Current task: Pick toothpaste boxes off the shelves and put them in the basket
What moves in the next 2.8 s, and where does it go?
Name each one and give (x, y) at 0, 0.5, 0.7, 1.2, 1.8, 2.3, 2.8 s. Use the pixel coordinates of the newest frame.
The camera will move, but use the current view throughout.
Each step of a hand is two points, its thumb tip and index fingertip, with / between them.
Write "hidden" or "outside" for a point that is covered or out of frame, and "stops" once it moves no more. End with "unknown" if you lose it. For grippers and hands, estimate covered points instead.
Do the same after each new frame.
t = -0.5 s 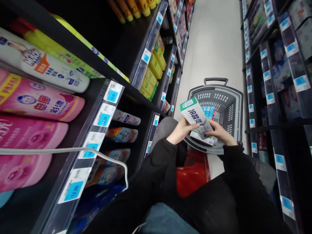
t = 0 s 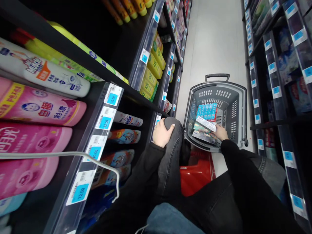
white and green toothpaste box: (206, 125) (202, 132) (200, 131) (200, 132) (204, 133) stops
right hand: (212, 132)/(214, 126) (207, 140)/(208, 131) (206, 141)/(205, 127) (205, 142)/(205, 129) (209, 132)/(211, 129) (217, 123)/(219, 121) (237, 134)/(245, 131)

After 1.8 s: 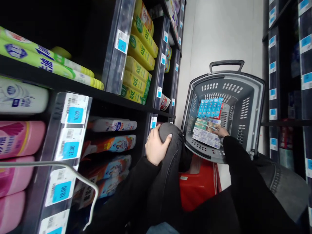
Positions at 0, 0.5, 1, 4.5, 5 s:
gray shopping basket: (223, 116) (223, 116) (223, 114) (241, 102) (241, 102)
left hand: (168, 134)/(160, 126) (168, 134)/(160, 125) (167, 131)/(158, 123) (164, 127)/(153, 120) (162, 128)/(152, 120)
right hand: (214, 131)/(216, 127) (223, 122)/(225, 120) (249, 138)/(259, 134) unknown

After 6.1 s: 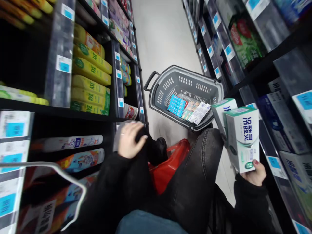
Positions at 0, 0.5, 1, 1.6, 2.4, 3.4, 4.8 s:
pair of white and green toothpaste boxes: (239, 135) (146, 156) (162, 141) (163, 141) (154, 140) (156, 140) (166, 145)
left hand: (146, 136)/(143, 125) (132, 168)/(148, 140) (160, 150)/(156, 137) (160, 151)/(161, 136) (153, 151)/(162, 134) (153, 153)/(161, 134) (161, 151)/(165, 133)
right hand: (252, 158)/(244, 147) (166, 181)/(158, 165) (163, 154)/(168, 137) (165, 153)/(169, 137) (168, 159)/(169, 141) (175, 153)/(173, 140) (166, 157)/(164, 142)

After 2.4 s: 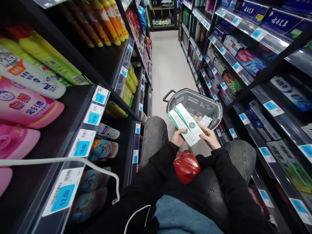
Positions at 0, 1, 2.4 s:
pair of white and green toothpaste boxes: (186, 124) (187, 124) (194, 129)

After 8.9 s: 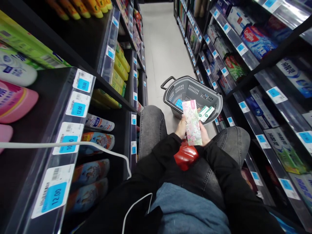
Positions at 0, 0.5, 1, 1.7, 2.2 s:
gray shopping basket: (193, 99) (192, 100) (192, 99) (191, 108) (190, 110)
pink and white toothpaste box: (192, 122) (205, 119) (218, 119) (235, 118) (198, 112)
left hand: (183, 111)/(193, 115) (180, 113)/(177, 106) (177, 114)/(179, 109) (186, 129)/(185, 124) (185, 133)/(185, 127)
right hand: (196, 120)/(188, 123) (201, 124)/(205, 121) unknown

